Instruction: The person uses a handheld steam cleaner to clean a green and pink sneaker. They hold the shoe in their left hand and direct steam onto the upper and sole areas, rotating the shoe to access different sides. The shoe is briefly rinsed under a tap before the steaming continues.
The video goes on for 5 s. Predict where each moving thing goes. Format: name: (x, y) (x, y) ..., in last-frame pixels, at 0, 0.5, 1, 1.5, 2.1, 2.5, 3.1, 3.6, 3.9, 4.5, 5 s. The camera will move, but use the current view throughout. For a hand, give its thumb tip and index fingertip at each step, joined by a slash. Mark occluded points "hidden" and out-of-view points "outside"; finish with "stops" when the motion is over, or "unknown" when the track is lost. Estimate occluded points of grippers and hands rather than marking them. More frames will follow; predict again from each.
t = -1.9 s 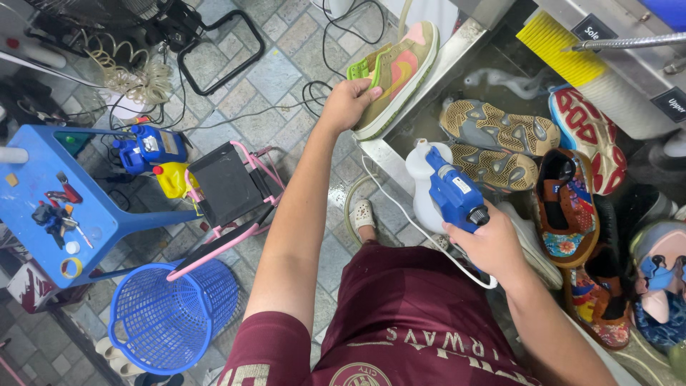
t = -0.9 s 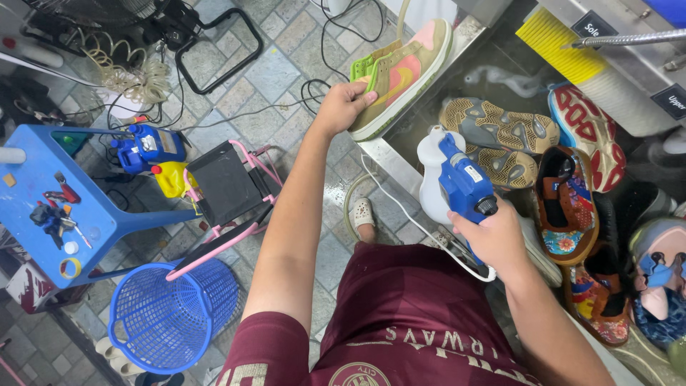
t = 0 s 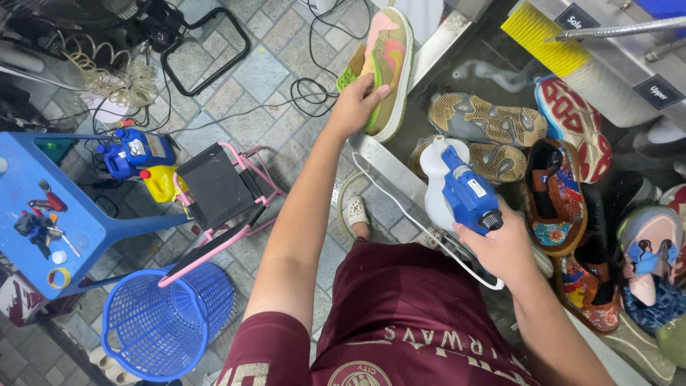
green and pink sneaker: (384, 73) (380, 70) (378, 68) (379, 70) (380, 71) (378, 71) (370, 69) stops
blue and white handheld steam cleaner: (463, 194) (452, 197) (440, 201) (440, 198) (434, 200) (448, 205) (455, 204) (453, 199) (446, 200) (444, 199) (438, 202)
left hand: (389, 89)/(382, 92) (376, 88)/(378, 84) (376, 88)/(379, 83) (376, 88)/(378, 86) (378, 88)/(380, 86) (389, 110)/(376, 106) (387, 95)/(372, 103) (386, 84)/(366, 98) stops
right hand: (458, 226)/(468, 205) (451, 231)/(462, 210) (441, 234)/(453, 209) (441, 232)/(453, 207) (437, 233)/(447, 205) (445, 235)/(457, 208) (451, 236)/(458, 212) (449, 231)/(458, 206) (444, 233)/(454, 205) (441, 234)/(452, 208) (438, 235)/(448, 205)

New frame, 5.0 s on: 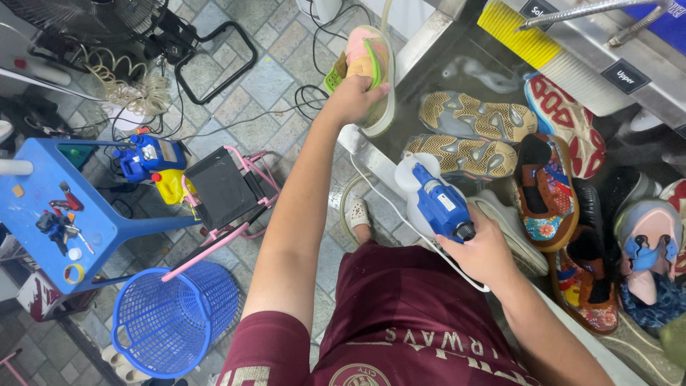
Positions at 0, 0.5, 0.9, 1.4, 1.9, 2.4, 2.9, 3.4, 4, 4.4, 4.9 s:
green and pink sneaker: (367, 76) (368, 77) (371, 85) (370, 85) (370, 86) (370, 85) (370, 85) (370, 85) (363, 85) (361, 115) (360, 116)
blue and white handheld steam cleaner: (438, 204) (460, 200) (469, 201) (468, 195) (461, 196) (460, 194) (453, 198) (452, 198) (466, 211) (470, 207) (461, 193)
left hand: (388, 88)/(368, 101) (385, 119)/(376, 100) (399, 98)/(380, 92) (398, 95)/(383, 91) (400, 96)/(385, 93) (400, 96)/(380, 96) (400, 96)/(377, 96) (401, 96)/(380, 96) (374, 121)/(377, 101) (386, 105)/(374, 90) (388, 106)/(379, 92)
right hand: (439, 236)/(449, 207) (452, 233)/(459, 214) (461, 233)/(469, 213) (460, 229)/(468, 213) (454, 229)/(464, 201) (454, 229)/(463, 201) (449, 230)/(460, 205) (449, 232)/(459, 209) (460, 246)/(462, 231) (461, 238)/(471, 219) (457, 226)/(465, 199)

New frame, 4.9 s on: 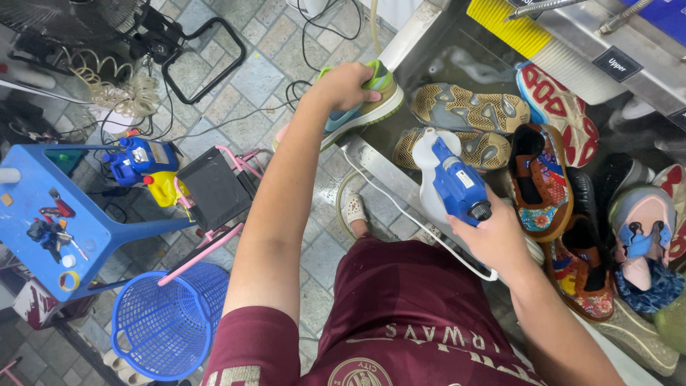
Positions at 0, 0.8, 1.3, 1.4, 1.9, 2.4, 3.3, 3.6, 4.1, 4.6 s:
green and pink sneaker: (350, 109) (350, 110) (349, 110) (349, 109) (361, 104) (351, 107) (345, 92) stops
blue and white handheld steam cleaner: (454, 184) (444, 187) (432, 192) (429, 192) (449, 198) (443, 194) (430, 190) (426, 175) (418, 175) (407, 179)
left hand: (379, 98)/(369, 84) (379, 100)/(370, 85) (380, 99)/(370, 85) (380, 98)/(370, 85) (378, 129)/(382, 103) (360, 124)/(342, 104) (341, 93)/(318, 103) stops
right hand: (451, 218)/(458, 191) (442, 220)/(457, 197) (431, 227)/(441, 204) (430, 227)/(441, 203) (445, 230)/(449, 215) (439, 227)/(445, 217) (424, 222)/(433, 215) (421, 210)/(428, 204) (414, 209)/(421, 205) (403, 214)/(409, 212)

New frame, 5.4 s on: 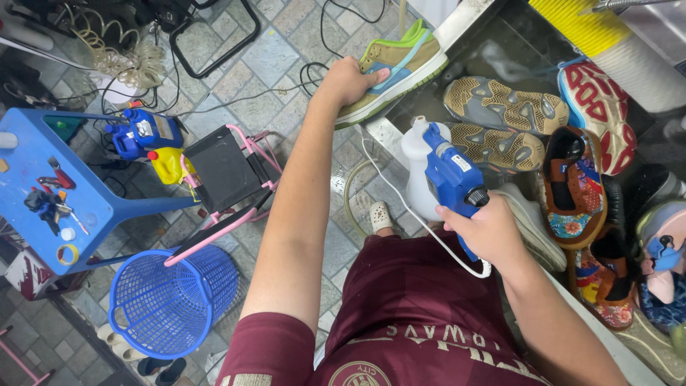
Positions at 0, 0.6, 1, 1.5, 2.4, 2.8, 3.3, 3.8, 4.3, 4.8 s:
blue and white handheld steam cleaner: (448, 175) (453, 171) (445, 177) (452, 173) (438, 183) (432, 186) (436, 184) (445, 179) (444, 180) (461, 188)
left hand: (388, 76)/(361, 86) (389, 76)/(361, 86) (389, 76)/(360, 84) (390, 76)/(360, 84) (395, 78)/(370, 87) (396, 77)/(370, 85) (396, 78)/(368, 86) (397, 79)/(370, 84) (396, 79)/(370, 83) (393, 80)/(379, 92)
right hand: (441, 212)/(448, 212) (446, 207)/(452, 202) (438, 214)/(445, 211) (445, 209)/(451, 205) (434, 219)/(437, 217) (429, 221)/(434, 218) (432, 220)/(436, 218) (439, 214)/(442, 212) (438, 215)/(442, 212) (460, 225)/(466, 218)

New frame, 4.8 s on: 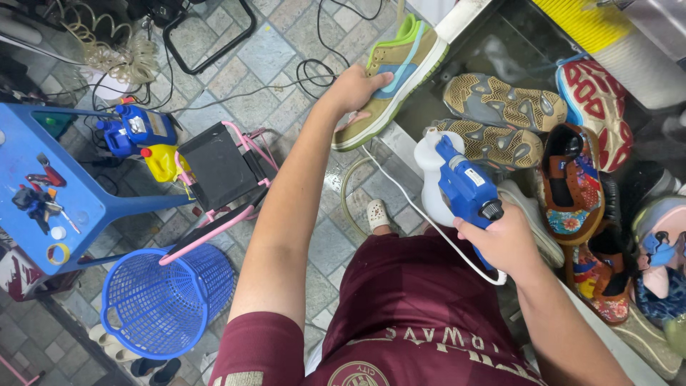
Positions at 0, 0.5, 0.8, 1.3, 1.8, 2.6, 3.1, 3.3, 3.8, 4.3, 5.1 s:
green and pink sneaker: (392, 83) (397, 83) (398, 82) (399, 82) (400, 81) (398, 84) (386, 62) (382, 61) (376, 65) stops
blue and white handheld steam cleaner: (460, 186) (456, 194) (451, 196) (449, 194) (442, 199) (440, 198) (456, 199) (456, 200) (457, 198) (448, 200) (448, 193)
left hand: (392, 77)/(378, 89) (397, 81)/(383, 88) (398, 79)/(384, 86) (398, 79)/(388, 83) (399, 79)/(389, 83) (399, 80)/(388, 88) (390, 47)/(381, 51) (383, 50)/(379, 58) (377, 55)/(376, 68) stops
right hand: (459, 223)/(465, 216) (458, 233)/(463, 225) (453, 236)/(460, 223) (452, 233)/(458, 225) (445, 236)/(454, 217) (444, 236)/(451, 217) (458, 236)/(466, 208) (458, 238)/(467, 210) (458, 235)/(466, 214) (450, 239)/(455, 216) (449, 234)/(456, 219)

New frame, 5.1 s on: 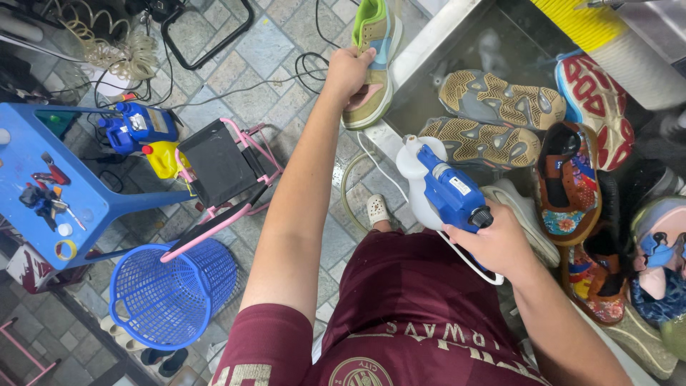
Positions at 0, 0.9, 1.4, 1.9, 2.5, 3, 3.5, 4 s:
green and pink sneaker: (371, 60) (371, 60) (371, 58) (369, 58) (394, 63) (401, 83) stops
blue and white handheld steam cleaner: (447, 191) (451, 189) (438, 196) (450, 200) (490, 218) (537, 212) (527, 188) (524, 191)
left hand: (372, 50)/(371, 63) (371, 49)/(371, 61) (372, 48)/(369, 59) (376, 52)/(370, 59) (404, 139)/(420, 93) (418, 121)/(414, 95) stops
right hand: (448, 231)/(455, 216) (451, 226)/(456, 218) (442, 235)/(446, 217) (451, 238)/(456, 221) (485, 252)/(488, 237) (521, 246)/(522, 237) (517, 225)/(521, 216) (515, 225)/(518, 215)

